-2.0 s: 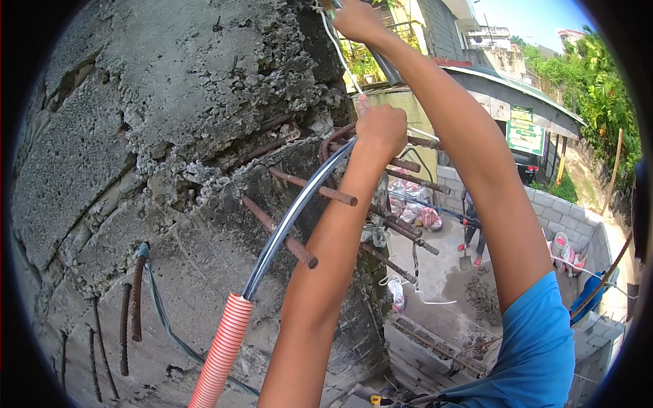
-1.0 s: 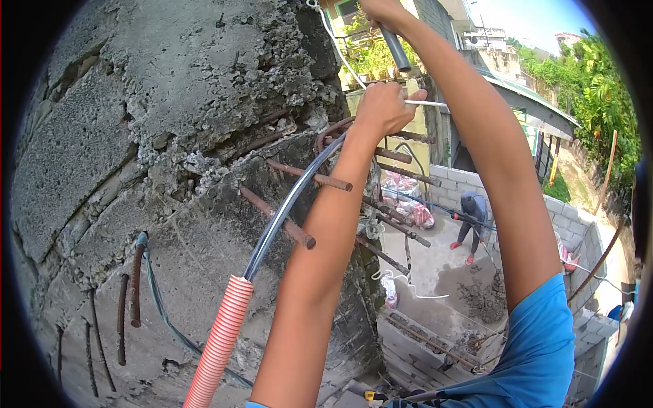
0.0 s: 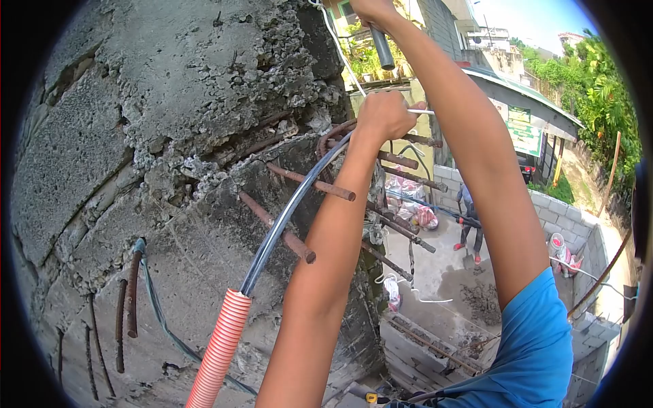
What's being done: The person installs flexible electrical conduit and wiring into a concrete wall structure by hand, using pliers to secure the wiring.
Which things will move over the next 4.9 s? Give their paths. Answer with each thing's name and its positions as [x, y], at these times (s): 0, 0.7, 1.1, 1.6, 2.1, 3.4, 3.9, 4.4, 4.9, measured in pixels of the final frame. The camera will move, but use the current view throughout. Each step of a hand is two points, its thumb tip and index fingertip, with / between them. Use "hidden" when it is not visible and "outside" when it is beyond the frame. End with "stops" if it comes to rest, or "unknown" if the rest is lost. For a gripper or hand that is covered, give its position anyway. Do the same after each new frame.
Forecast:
hammer with grey metal handle: [374, 27] [362, 31] [373, 26] [354, 38] [352, 34] [358, 26] [363, 23] [367, 25] [432, 116]
white electrical wire: [385, 107] [384, 108] [384, 108] [386, 110] [385, 113] [383, 116] [384, 116] [383, 115] [404, 119]
left hand: [410, 112]/[393, 112] [412, 114]/[394, 114] [421, 109]/[394, 116] [406, 120]/[396, 118] [409, 125]/[399, 122] [405, 128]/[394, 126] [406, 127]/[395, 125] [406, 125]/[392, 122] [373, 113]/[370, 101]
right hand: outside outside outside outside outside outside/[346, 3] outside outside [430, 115]/[422, 111]

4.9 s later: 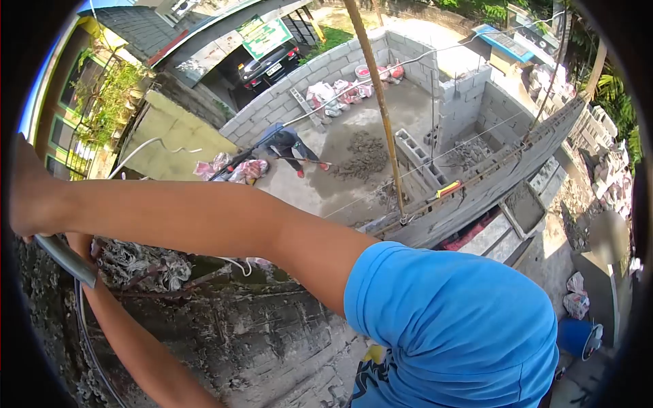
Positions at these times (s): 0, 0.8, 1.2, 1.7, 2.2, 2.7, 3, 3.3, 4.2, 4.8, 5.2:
hammer with grey metal handle: [46, 243] [356, 213] [360, 259] [329, 256] [308, 265] [310, 265] [323, 259] stops
white electrical wire: [106, 180] [79, 194] [93, 205] hidden hidden hidden hidden [83, 192] [85, 201] [80, 217] [81, 215]
left hand: [86, 211]/[80, 203] [76, 197]/[76, 201] [76, 207]/[76, 211] [81, 216]/[81, 220] [86, 205]/[86, 208] [93, 197]/[96, 205] [88, 196]/[92, 199] [86, 203]/[90, 205] [89, 197]/[86, 197] [97, 187]/[97, 219] [97, 191]/[97, 216]
right hand: [37, 266]/[37, 265] [380, 240]/[366, 221] [374, 259]/[370, 253] [338, 256]/[332, 251] [314, 263]/[309, 261] [315, 266]/[308, 260] [312, 264]/[306, 257] [336, 263]/[331, 260] [461, 108]/[465, 92] [397, 199]/[392, 193] [369, 249]/[372, 249]

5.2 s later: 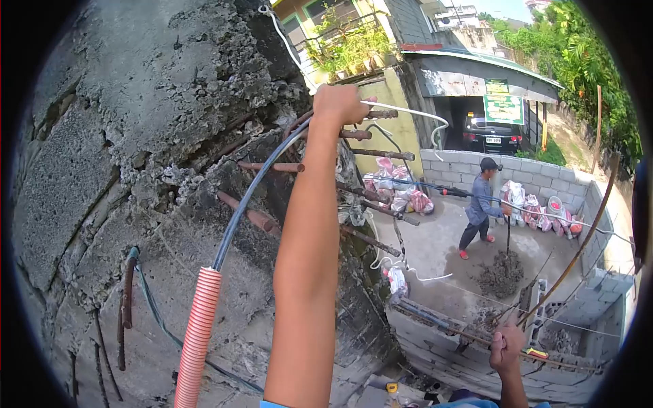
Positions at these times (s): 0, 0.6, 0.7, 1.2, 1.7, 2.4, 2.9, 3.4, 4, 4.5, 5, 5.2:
white electrical wire: [340, 100] [328, 93] [328, 92] [337, 93] [335, 92] [333, 92] [342, 94] [341, 95] [339, 92] stops
left hand: [373, 103]/[350, 115] [337, 94]/[331, 97] [339, 96]/[331, 98] [348, 95]/[336, 101] [347, 96]/[336, 100] [341, 94]/[330, 97] [358, 104]/[349, 112] [360, 104]/[348, 114] [353, 100]/[340, 106] [343, 96]/[334, 96] [336, 92]/[327, 91] [335, 98]/[325, 98]
right hand: [497, 333]/[496, 335] [486, 349]/[489, 350] [490, 345]/[492, 346] [479, 342]/[481, 344] [477, 325]/[479, 326] [486, 319]/[488, 319] [480, 272]/[483, 270] [482, 261]/[484, 262] [479, 260]/[480, 261] [496, 269]/[500, 269] [512, 275]/[522, 277] [508, 271]/[516, 271]

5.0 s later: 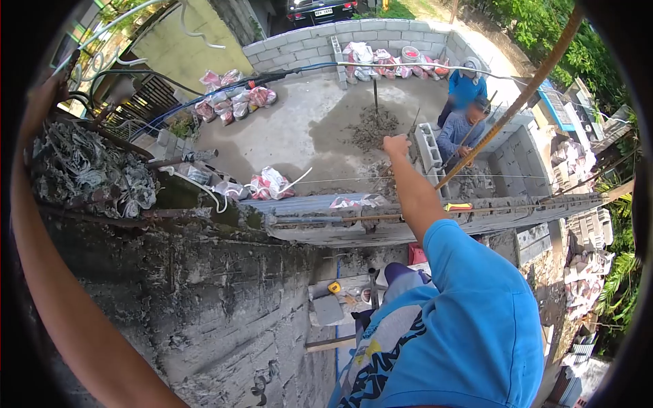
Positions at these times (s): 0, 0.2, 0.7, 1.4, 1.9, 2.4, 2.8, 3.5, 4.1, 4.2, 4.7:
pliers with pale orange handles: hidden hidden [499, 172] [469, 168] [459, 175] [521, 201] [462, 281] [433, 239] hidden hidden hidden
white electrical wire: hidden [55, 74] [50, 95] hidden hidden hidden hidden hidden hidden hidden hidden
right hand: [388, 138]/[402, 137] [381, 137]/[392, 134] [494, 185]/[491, 190] [468, 174]/[476, 164] [462, 170]/[459, 175] [534, 205]/[526, 201] [459, 280]/[459, 277] [439, 294]/[420, 277] unknown

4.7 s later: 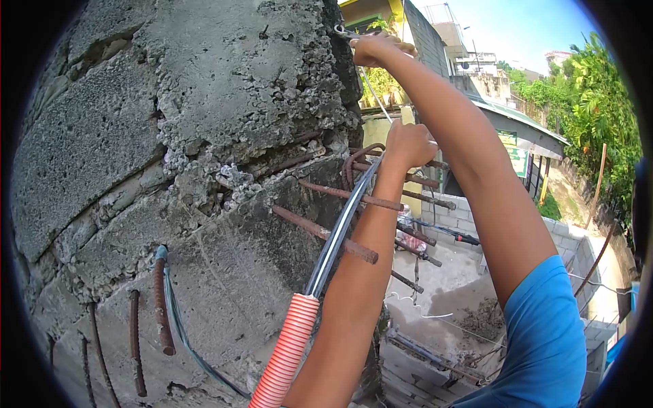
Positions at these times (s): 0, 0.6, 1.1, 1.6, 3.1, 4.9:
left hand: [434, 144]/[427, 139] [445, 136]/[444, 117] [433, 144]/[425, 143] [441, 141]/[422, 145] [430, 145]/[427, 141] [443, 142]/[426, 150]
right hand: [364, 54]/[360, 41] [363, 63]/[361, 54] [362, 55]/[363, 51] [359, 58]/[355, 52] [362, 59]/[371, 49] [371, 61]/[355, 47]

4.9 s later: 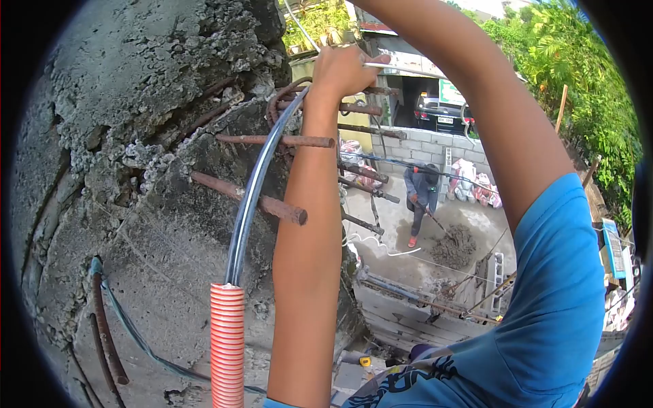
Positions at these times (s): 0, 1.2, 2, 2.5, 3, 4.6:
left hand: [383, 65]/[364, 76] [386, 63]/[360, 73] [383, 63]/[360, 73] [387, 58]/[365, 68] [395, 50]/[370, 61] [388, 58]/[359, 69]

